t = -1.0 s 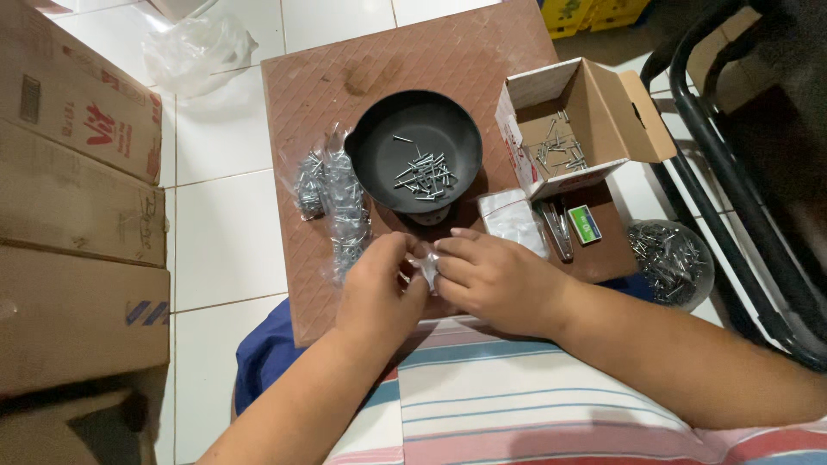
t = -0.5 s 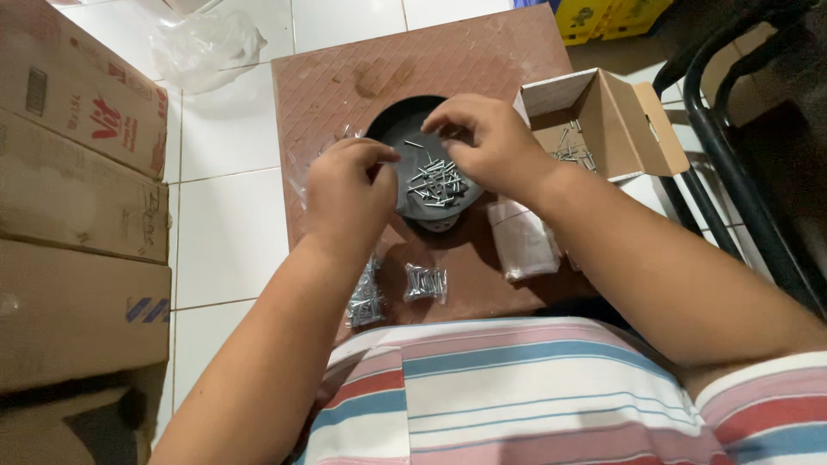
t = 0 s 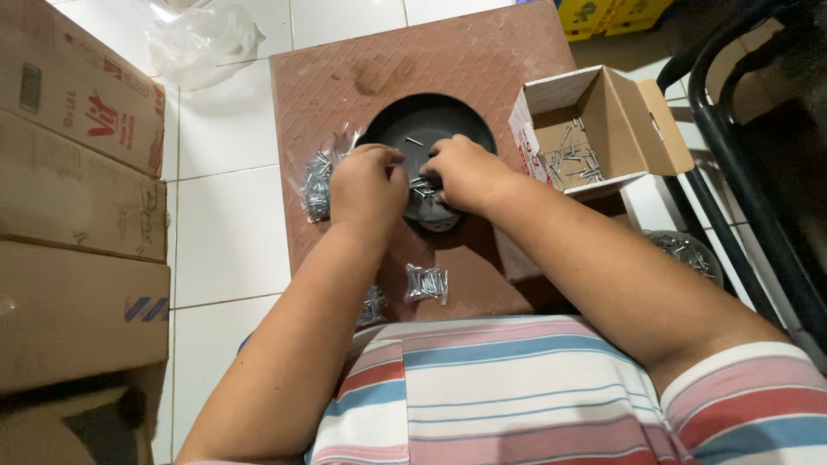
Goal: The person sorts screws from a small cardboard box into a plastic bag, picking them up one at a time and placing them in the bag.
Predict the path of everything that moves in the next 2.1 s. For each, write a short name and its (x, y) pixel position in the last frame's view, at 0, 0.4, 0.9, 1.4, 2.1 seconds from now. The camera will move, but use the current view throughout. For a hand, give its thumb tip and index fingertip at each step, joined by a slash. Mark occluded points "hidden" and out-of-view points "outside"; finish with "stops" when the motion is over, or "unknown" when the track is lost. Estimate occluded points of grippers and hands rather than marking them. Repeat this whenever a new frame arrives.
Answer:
pinch of silver screws: hidden (442, 185) (432, 162) (422, 176) hidden
left hand: (393, 170)/(402, 163) (402, 179)/(411, 170) (411, 183)/(419, 169) (414, 181)/(422, 164) (394, 178)/(402, 156)
right hand: (436, 198)/(428, 178) (447, 184)/(437, 177) (444, 168)/(435, 153) (435, 183)/(428, 175) (420, 141)/(409, 135)

